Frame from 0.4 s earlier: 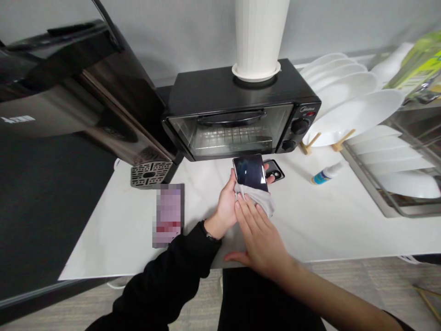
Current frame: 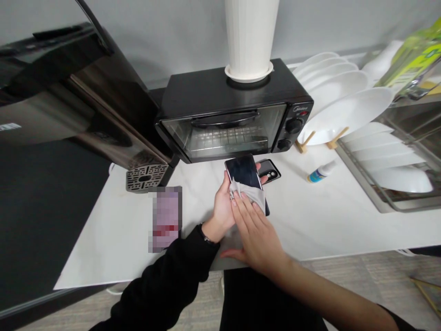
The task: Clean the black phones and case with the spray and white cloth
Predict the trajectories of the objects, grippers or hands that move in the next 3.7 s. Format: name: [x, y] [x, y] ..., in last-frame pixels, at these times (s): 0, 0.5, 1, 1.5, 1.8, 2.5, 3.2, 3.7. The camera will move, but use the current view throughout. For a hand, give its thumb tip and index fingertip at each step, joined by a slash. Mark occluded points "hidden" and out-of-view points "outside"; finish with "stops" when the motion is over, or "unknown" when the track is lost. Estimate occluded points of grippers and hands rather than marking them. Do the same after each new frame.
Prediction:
black smartphone with dark screen: [247, 184] [249, 195] [245, 194] [242, 184] [241, 196] [243, 200] [239, 212] [231, 213]
white cleaning cloth: [249, 196] [258, 177] [255, 174] [244, 202] [247, 183] [250, 214] [270, 221] [271, 227]
left hand: [231, 172]/[258, 170] [235, 177]/[250, 170] [235, 175]/[248, 168] [230, 172]/[255, 171] [232, 173]/[249, 170] [226, 181]/[253, 182] [222, 194]/[246, 191] [213, 196]/[237, 192]
right hand: [219, 245]/[234, 191] [226, 232]/[241, 183] [222, 230]/[241, 182] [217, 256]/[230, 196] [220, 249]/[236, 190] [255, 240]/[243, 230] [284, 213]/[271, 211] [286, 221]/[275, 219]

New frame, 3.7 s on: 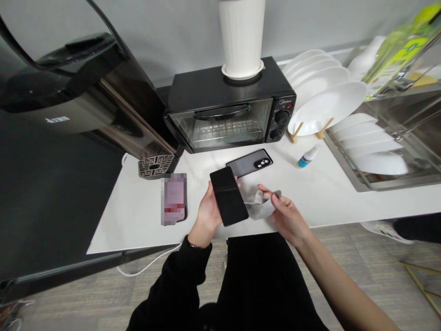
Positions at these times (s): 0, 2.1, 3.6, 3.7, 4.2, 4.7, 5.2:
black smartphone with dark screen: [229, 195] hidden [225, 170] stops
white cleaning cloth: [262, 205] [238, 207] [252, 208] stops
right hand: [271, 195]/[263, 195] [226, 248]/[231, 192] [249, 175]/[250, 169] [249, 175]/[249, 168] [250, 175]/[256, 171] [251, 177]/[252, 174] [254, 179]/[251, 177]

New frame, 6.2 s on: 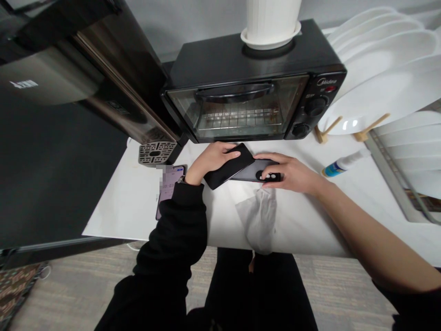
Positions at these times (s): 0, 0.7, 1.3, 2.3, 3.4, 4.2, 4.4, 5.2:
black smartphone with dark screen: [229, 166] [257, 165] [261, 159] [254, 156] [236, 189] [257, 204] [269, 198] [270, 199]
black translucent phone case: [256, 170] [260, 169] [261, 161] [254, 157] hidden hidden hidden hidden
white cleaning cloth: [258, 219] [258, 219] [258, 219] [258, 219] [277, 212] [278, 186] [252, 206] [252, 210]
left hand: [241, 154]/[243, 154] [262, 166]/[255, 153] [257, 172]/[260, 136] [230, 135]/[232, 148] [232, 210]/[223, 185] [258, 220]/[240, 187] [258, 219]/[240, 187] [249, 215]/[241, 186]
right hand: [263, 186]/[261, 179] [261, 181]/[260, 140] [273, 152]/[267, 147] [271, 169]/[266, 142] [281, 220]/[269, 206] [257, 225]/[258, 193] [253, 235]/[251, 197] [246, 238]/[252, 198]

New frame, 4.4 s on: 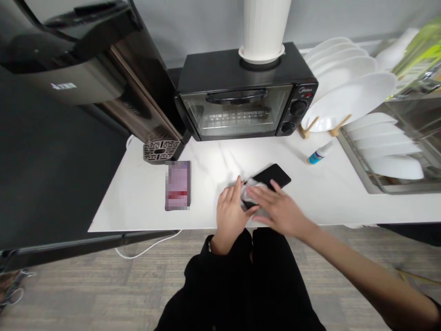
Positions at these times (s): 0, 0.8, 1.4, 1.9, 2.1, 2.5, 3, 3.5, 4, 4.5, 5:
black smartphone with dark screen: [266, 184] [267, 185] [261, 187] [258, 190] [266, 185] [258, 187] [260, 188] [258, 166] stops
white cleaning cloth: [253, 192] [253, 195] [272, 180] [268, 184] [252, 196] [277, 182] [292, 201] [277, 198] [269, 204] [268, 196] [271, 196]
left hand: [257, 203]/[242, 177] [250, 201]/[242, 176] [254, 202]/[243, 175] [255, 202]/[241, 176] [253, 201]/[241, 176] [255, 203]/[238, 175] [261, 215]/[263, 196] [269, 196]/[274, 191] [263, 196]/[265, 203] [265, 190]/[269, 191] [260, 188]/[260, 189]
right hand: [255, 215]/[252, 184] [249, 218]/[252, 185] [251, 217]/[259, 181] [247, 213]/[253, 184] [246, 219]/[249, 187] [251, 213]/[261, 179] [294, 204]/[285, 198] [284, 191]/[281, 198] [277, 201]/[274, 192] [273, 201]/[269, 186] [285, 193]/[277, 190]

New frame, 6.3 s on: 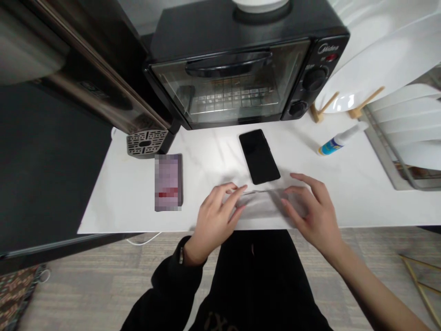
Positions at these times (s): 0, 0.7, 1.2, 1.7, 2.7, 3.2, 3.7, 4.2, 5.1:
small blue and white spray bottle: [340, 140] [340, 140] [340, 140] [340, 140] [304, 148] [285, 152] stops
left hand: [247, 209]/[250, 191] [248, 201]/[245, 191] [247, 199]/[248, 199] [254, 208]/[257, 192] [264, 189]/[272, 170] [153, 188]/[142, 173] [163, 190]/[149, 170] [161, 187]/[145, 166] [161, 187]/[143, 166]
right hand: [284, 203]/[281, 194] [280, 197]/[277, 189] [281, 198]/[281, 191] [285, 190]/[278, 184] [287, 153]/[290, 144] [341, 136]/[320, 140] [327, 138]/[338, 154] [316, 135]/[316, 141] [321, 133]/[319, 120]

